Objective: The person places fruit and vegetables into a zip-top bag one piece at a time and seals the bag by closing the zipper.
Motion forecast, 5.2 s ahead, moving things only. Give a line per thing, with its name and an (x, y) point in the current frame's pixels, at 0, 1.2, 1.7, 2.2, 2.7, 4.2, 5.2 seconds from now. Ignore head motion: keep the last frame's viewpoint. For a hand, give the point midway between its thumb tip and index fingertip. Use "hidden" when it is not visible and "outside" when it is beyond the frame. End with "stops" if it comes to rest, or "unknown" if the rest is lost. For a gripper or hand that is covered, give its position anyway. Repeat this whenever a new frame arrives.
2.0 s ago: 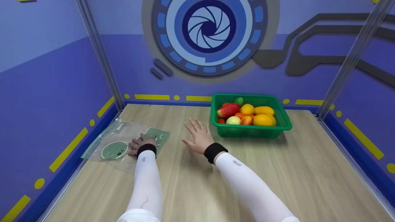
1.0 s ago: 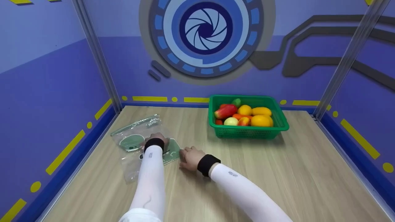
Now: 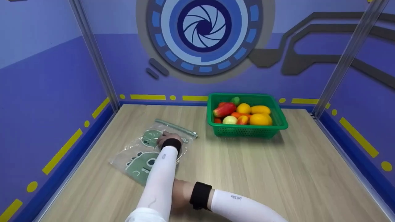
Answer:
clear zip-top bag with green dinosaur print: (153, 151) (165, 154) (165, 154) (164, 155) (164, 155) (180, 151) (176, 150)
left hand: (176, 141) (202, 150) (206, 156) (205, 158) (201, 153) (185, 130) (190, 130)
right hand: (168, 197) (199, 178) (200, 182) (199, 180) (205, 157) (217, 148) (232, 127)

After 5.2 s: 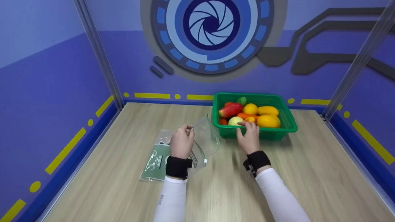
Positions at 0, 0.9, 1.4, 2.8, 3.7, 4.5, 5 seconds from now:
green plastic basket: (254, 117) (253, 118) (253, 127) (256, 142) stops
red mango with yellow tip: (231, 110) (231, 110) (231, 110) (231, 110) (231, 110) (225, 136) (225, 136)
right hand: (239, 129) (240, 131) (239, 143) (238, 164) (234, 124) (224, 131) (223, 140)

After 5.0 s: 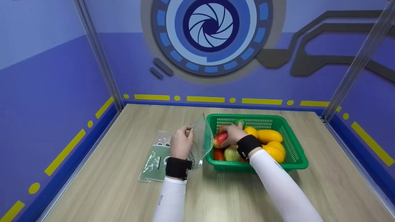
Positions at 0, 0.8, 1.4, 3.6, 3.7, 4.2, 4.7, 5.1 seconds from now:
red mango with yellow tip: (224, 138) (224, 134) (223, 125) hidden hidden hidden hidden hidden
right hand: (222, 141) (224, 135) (223, 125) unknown

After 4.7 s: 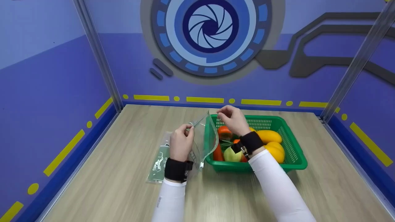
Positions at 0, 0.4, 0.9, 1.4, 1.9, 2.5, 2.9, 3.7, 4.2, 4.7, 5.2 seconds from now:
green lime: hidden hidden hidden (237, 128) (235, 128) (226, 125) (216, 132) hidden hidden hidden hidden
right hand: (219, 116) (232, 117) (234, 124) (237, 127) (233, 125) (224, 123) (213, 131) (194, 144) unknown

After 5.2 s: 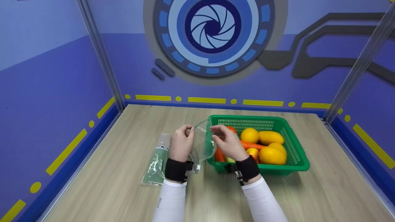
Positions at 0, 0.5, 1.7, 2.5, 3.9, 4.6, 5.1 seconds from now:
large orange: (273, 155) (273, 155) (270, 154) (272, 149) (227, 131) (200, 138) (196, 144)
right hand: (213, 134) (253, 135) (264, 154) (269, 146) (226, 125) (199, 132) (191, 141)

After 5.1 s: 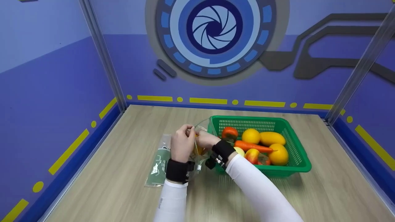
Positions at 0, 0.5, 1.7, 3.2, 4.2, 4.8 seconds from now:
carrot with green leaves: (252, 147) (252, 147) (252, 147) (252, 147) (246, 145) (246, 136)
right hand: (192, 141) (194, 146) (193, 143) (245, 129) (248, 148) (247, 136)

